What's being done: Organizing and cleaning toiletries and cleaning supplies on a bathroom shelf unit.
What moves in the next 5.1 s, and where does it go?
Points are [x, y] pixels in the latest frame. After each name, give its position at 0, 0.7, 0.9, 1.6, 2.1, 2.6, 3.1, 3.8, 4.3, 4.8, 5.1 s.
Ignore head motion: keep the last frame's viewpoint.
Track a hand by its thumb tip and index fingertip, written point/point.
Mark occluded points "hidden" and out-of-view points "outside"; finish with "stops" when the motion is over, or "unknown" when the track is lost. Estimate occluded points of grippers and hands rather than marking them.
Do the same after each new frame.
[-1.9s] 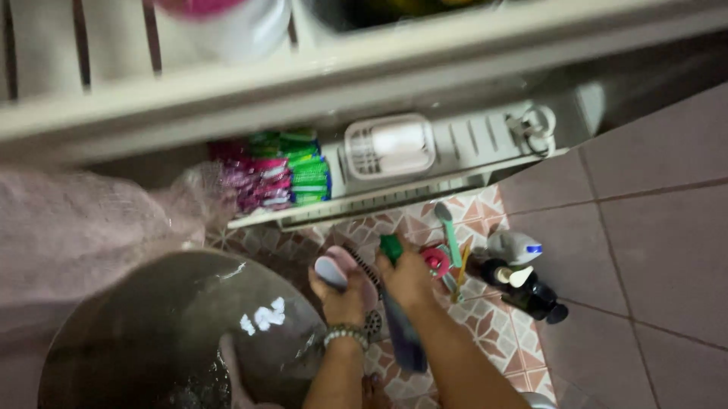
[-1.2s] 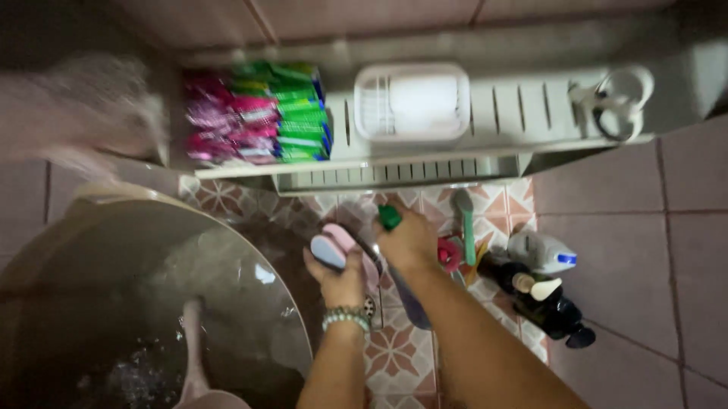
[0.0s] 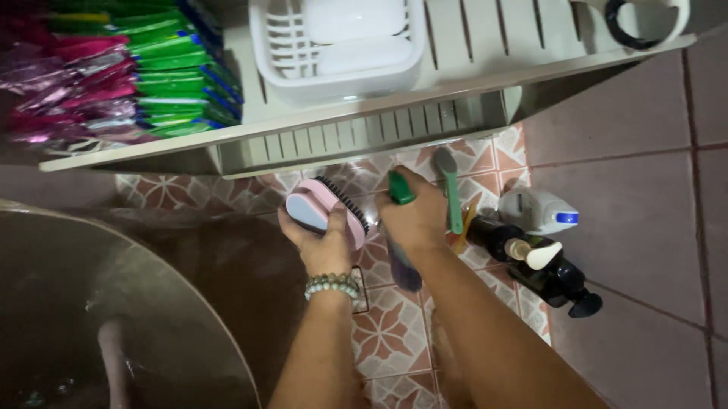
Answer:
pink and blue scrub brush: [324, 212] [370, 206] [369, 209] [340, 233] [290, 248] [270, 258] [262, 247] [263, 119] [202, 120] [207, 113] [229, 122]
spray bottle with green nozzle: [402, 233] [450, 239] [454, 238] [408, 267] [357, 246] [354, 266] [363, 289] stops
left hand: [341, 209]/[279, 209] [389, 207]/[324, 200] [388, 209]/[324, 203] [359, 231]/[296, 236] [307, 242]/[257, 257] [284, 253]/[238, 265] [252, 247]/[243, 231] [227, 172]/[163, 158] [225, 156]/[175, 138] [239, 148]/[191, 136] [238, 152]/[186, 142]
right hand: [382, 191]/[395, 167] [460, 186]/[480, 172] [471, 186]/[486, 175] [391, 227]/[401, 204] [313, 223]/[322, 194] [323, 276]/[327, 251] [285, 280]/[267, 225] [258, 126]/[246, 91] [218, 121]/[220, 111] [203, 108]/[205, 122] [239, 114]/[248, 126]

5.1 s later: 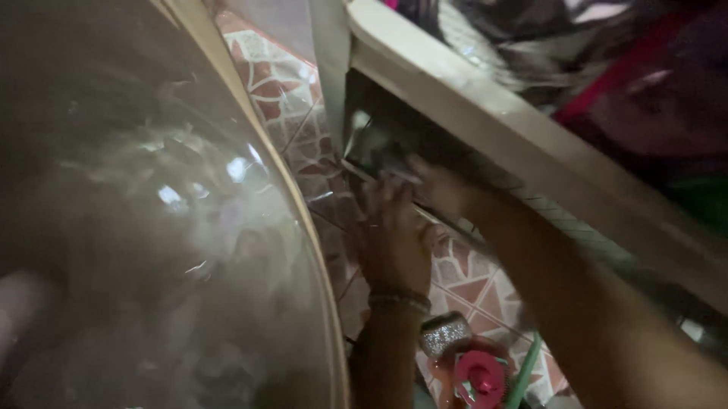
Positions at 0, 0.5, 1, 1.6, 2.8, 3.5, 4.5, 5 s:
pink and blue scrub brush: [392, 162] [459, 190] [538, 239] [378, 144] [498, 291] [492, 262] [482, 164] [605, 270]
left hand: [436, 229]/[398, 180] [442, 224]/[398, 177] [440, 228]/[391, 182] [435, 228]/[385, 178] [356, 188]/[285, 142] [399, 203]/[329, 157] [420, 227]/[390, 188] [438, 228]/[398, 180]
right hand: [413, 169]/[400, 177] [467, 193]/[466, 175] [550, 252]/[538, 234] [381, 138]/[384, 133] [485, 320]/[502, 296] [490, 287]/[506, 264] [455, 194]/[480, 152] [612, 283]/[592, 251]

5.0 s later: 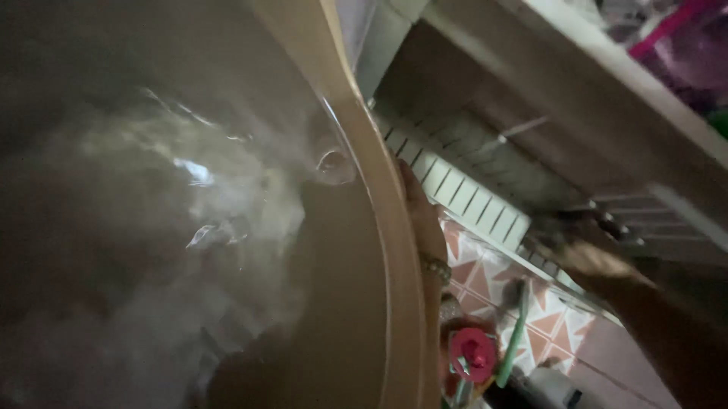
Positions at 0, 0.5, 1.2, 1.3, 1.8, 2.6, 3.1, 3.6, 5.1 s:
pink and blue scrub brush: [554, 235] [385, 117] [541, 229] [530, 239] [428, 177] [374, 147] [387, 173] [450, 213] [469, 274]
left hand: [423, 197]/[389, 157] [429, 203]/[389, 156] [426, 205]/[392, 164] [428, 206]/[391, 164] [431, 208]/[392, 166] [406, 200]/[383, 164] [422, 209]/[354, 170] [371, 204]/[363, 181] [382, 238]/[351, 188]
right hand: [560, 246]/[543, 220] [391, 154]/[382, 135] [599, 269]/[594, 232] [563, 247]/[567, 214] [429, 192]/[428, 169] [375, 162]/[381, 151] [390, 171]/[385, 154] [428, 226]/[439, 185] [451, 301]/[443, 290]

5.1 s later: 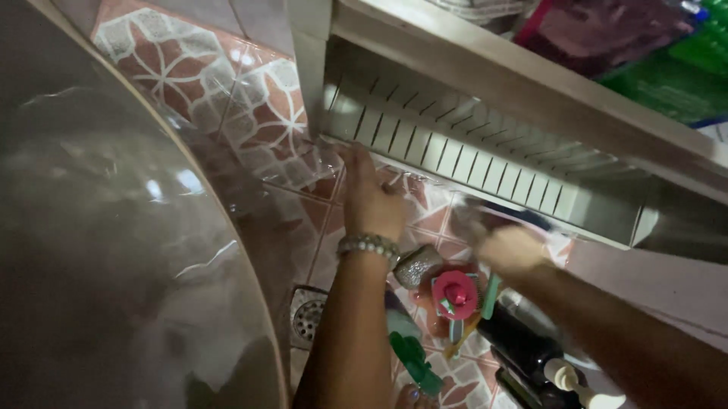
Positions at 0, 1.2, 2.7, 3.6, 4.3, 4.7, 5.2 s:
pink and blue scrub brush: [497, 224] [495, 213] [498, 163] [465, 137] [408, 132] [563, 212] [381, 130]
left hand: [392, 194]/[354, 144] [393, 190]/[371, 159] [404, 203]/[384, 163] [416, 198]/[394, 153] [422, 221]/[401, 171] [416, 212]/[392, 169] [417, 219]/[391, 170]
right hand: [478, 253]/[469, 244] [464, 243]/[441, 227] [449, 184]/[468, 145] [454, 129]/[462, 109] [412, 156]/[415, 133] [541, 221]/[545, 191] [379, 154]/[391, 127]

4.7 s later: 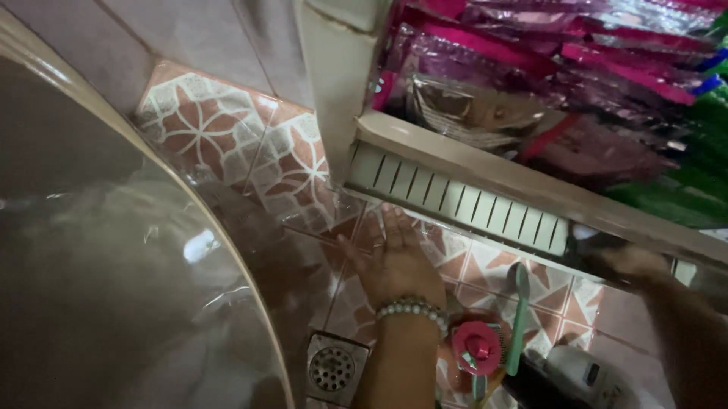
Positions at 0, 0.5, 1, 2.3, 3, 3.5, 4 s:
pink and blue scrub brush: [591, 244] [387, 175] [554, 254] outside outside outside hidden
left hand: [430, 259]/[401, 213] [431, 265]/[400, 214] [444, 271]/[396, 220] outside outside outside outside
right hand: [569, 251]/[569, 218] [389, 192]/[400, 163] [477, 198]/[494, 190] outside outside outside outside

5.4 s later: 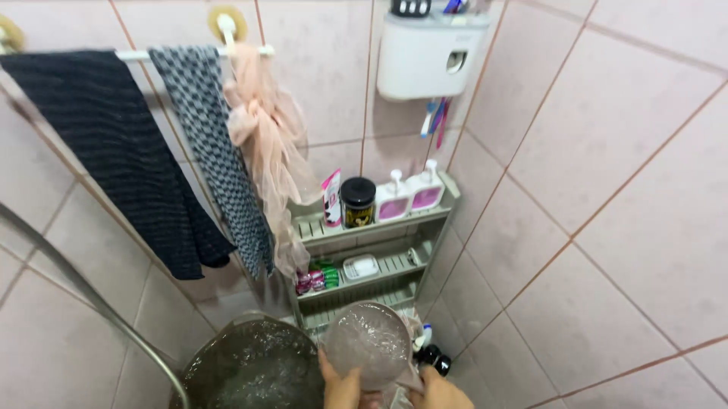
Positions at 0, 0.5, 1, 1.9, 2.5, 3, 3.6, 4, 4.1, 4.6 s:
pink water dipper: [370, 347] [379, 358] [387, 368] [389, 357] [398, 327] [405, 345] [429, 317] [421, 318] [423, 304] [398, 319]

